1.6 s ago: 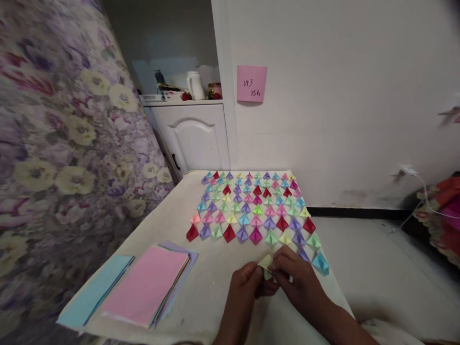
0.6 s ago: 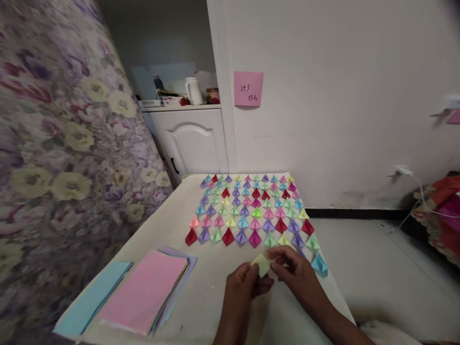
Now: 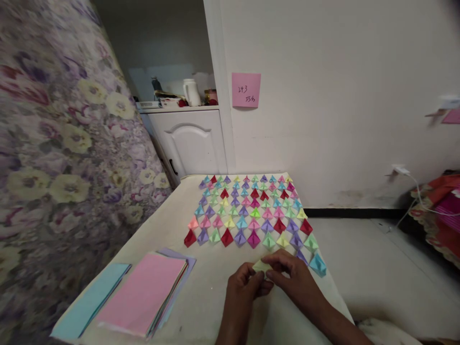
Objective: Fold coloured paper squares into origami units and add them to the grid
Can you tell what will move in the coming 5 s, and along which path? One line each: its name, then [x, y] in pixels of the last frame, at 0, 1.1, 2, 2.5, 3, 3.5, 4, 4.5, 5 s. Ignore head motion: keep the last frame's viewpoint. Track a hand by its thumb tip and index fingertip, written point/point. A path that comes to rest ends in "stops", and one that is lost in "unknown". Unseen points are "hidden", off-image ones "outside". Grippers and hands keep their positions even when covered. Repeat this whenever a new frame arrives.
left hand: [266, 271]/[264, 275] [266, 272]/[264, 268] [264, 271]/[266, 270] [263, 271]/[266, 273] [263, 271]/[266, 274] [262, 269]/[267, 269] [265, 272]/[266, 271] [258, 267]/[259, 263] [257, 269]/[260, 269]
right hand: [270, 272]/[263, 264] [267, 275]/[268, 268] [268, 274]/[267, 272] [268, 272]/[270, 273] [269, 271]/[268, 272] [266, 280]/[272, 279] [265, 274]/[267, 274] [269, 267]/[272, 265] [269, 269]/[272, 271]

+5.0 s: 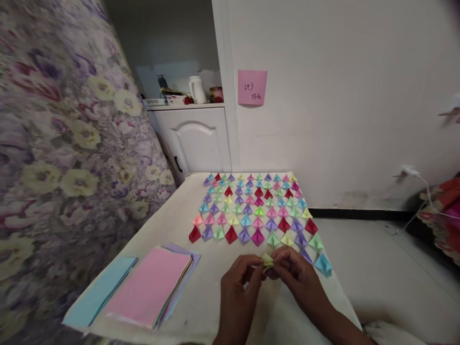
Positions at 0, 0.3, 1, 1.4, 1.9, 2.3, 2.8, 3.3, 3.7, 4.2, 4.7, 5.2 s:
pale yellow origami unit: [267, 262] [267, 264] [263, 265] [264, 266] [264, 266] [265, 268] [264, 269] [263, 268] [264, 268] [265, 269] [265, 272] [267, 275]
left hand: [263, 265]/[266, 266] [265, 268]/[266, 267] [258, 267]/[261, 271] [256, 266]/[260, 269] [266, 266]/[261, 265] [260, 264]/[262, 267] [259, 268]/[264, 266] [256, 270]/[259, 256] [261, 276]/[268, 271] [259, 277]/[266, 279] [260, 276]/[267, 282] [260, 278]/[267, 283]
right hand: [275, 266]/[278, 268] [273, 270]/[273, 271] [270, 272]/[271, 272] [273, 269]/[272, 272] [274, 270]/[274, 275] [274, 270]/[275, 276] [274, 271]/[274, 276] [270, 270]/[272, 275] [270, 271]/[271, 276] [273, 270]/[270, 268] stops

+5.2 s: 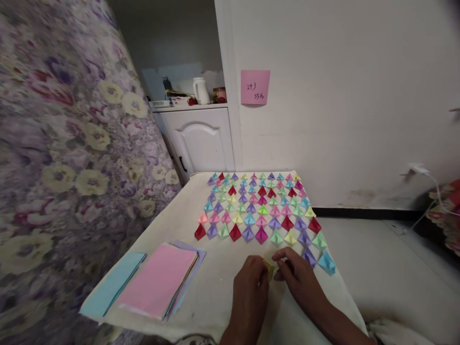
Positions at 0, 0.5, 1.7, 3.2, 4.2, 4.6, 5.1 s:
pale yellow origami unit: [270, 270] [275, 275] [272, 278] [273, 282] [267, 281] [268, 283] [270, 278]
left hand: [263, 273]/[271, 278] [266, 278]/[271, 284] [269, 283]/[271, 281] [263, 277]/[265, 276] [261, 276]/[264, 281] [261, 277]/[264, 282] [264, 277]/[266, 285]
right hand: [279, 260]/[276, 261] [283, 272]/[277, 273] [282, 279]/[276, 280] [286, 280]/[277, 273] [272, 277]/[272, 284] [276, 276]/[276, 287] [276, 277]/[278, 287]

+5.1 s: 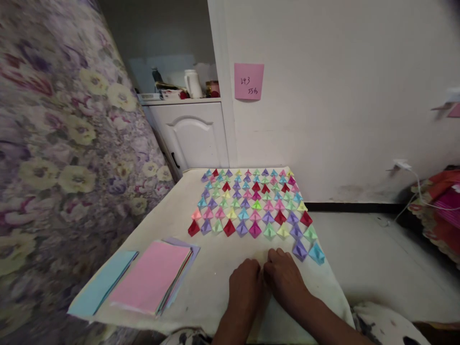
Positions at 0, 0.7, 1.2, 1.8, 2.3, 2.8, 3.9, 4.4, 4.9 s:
left hand: [257, 270]/[258, 277] [260, 273]/[262, 278] [253, 263]/[254, 272] [260, 271]/[264, 271] [266, 272]/[267, 278] [266, 272]/[267, 279] [254, 265]/[257, 271] [254, 266]/[258, 273] [267, 273]/[266, 275]
right hand: [269, 269]/[270, 279] [267, 269]/[267, 276] [268, 270]/[268, 278] [283, 264]/[276, 266] [277, 272]/[274, 278] [276, 272]/[274, 278] [266, 268]/[267, 275] [272, 271]/[265, 268] [296, 237]/[291, 236]

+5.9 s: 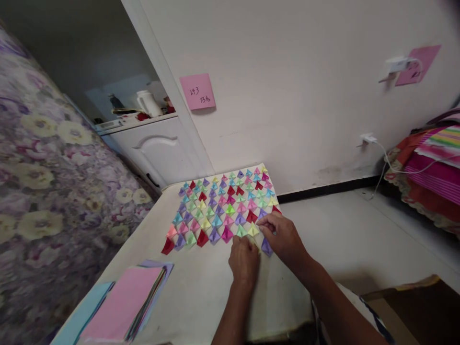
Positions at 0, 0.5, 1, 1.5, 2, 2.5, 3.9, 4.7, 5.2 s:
left hand: [251, 243]/[252, 247] [247, 258]/[251, 256] [252, 266]/[251, 253] [253, 262]/[255, 262] [253, 259]/[255, 262] [254, 260]/[255, 260] [239, 250]/[237, 239] [235, 245]/[240, 248] [236, 245]/[238, 249]
right hand: [264, 227]/[258, 227] [269, 223]/[264, 225] [268, 224]/[263, 225] [265, 226]/[262, 228] [265, 227]/[260, 227] [265, 228]/[260, 228] [219, 327]/[216, 315] [220, 330]/[217, 319] [221, 334]/[218, 319]

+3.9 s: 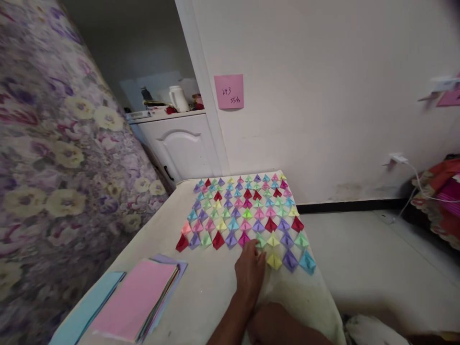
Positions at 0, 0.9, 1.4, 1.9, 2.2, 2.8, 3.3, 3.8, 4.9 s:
pink paper sheet: [135, 298] [135, 298] [135, 298] [135, 298] [135, 298] [135, 298] [135, 298] [136, 301] [127, 303]
left hand: [262, 256]/[260, 245] [258, 250]/[263, 254] [258, 251]/[261, 255] [259, 251]/[260, 246] [236, 256]/[239, 258] [139, 305]/[146, 298] [149, 324]/[150, 312] [149, 325]/[146, 312] [132, 320]/[139, 321]

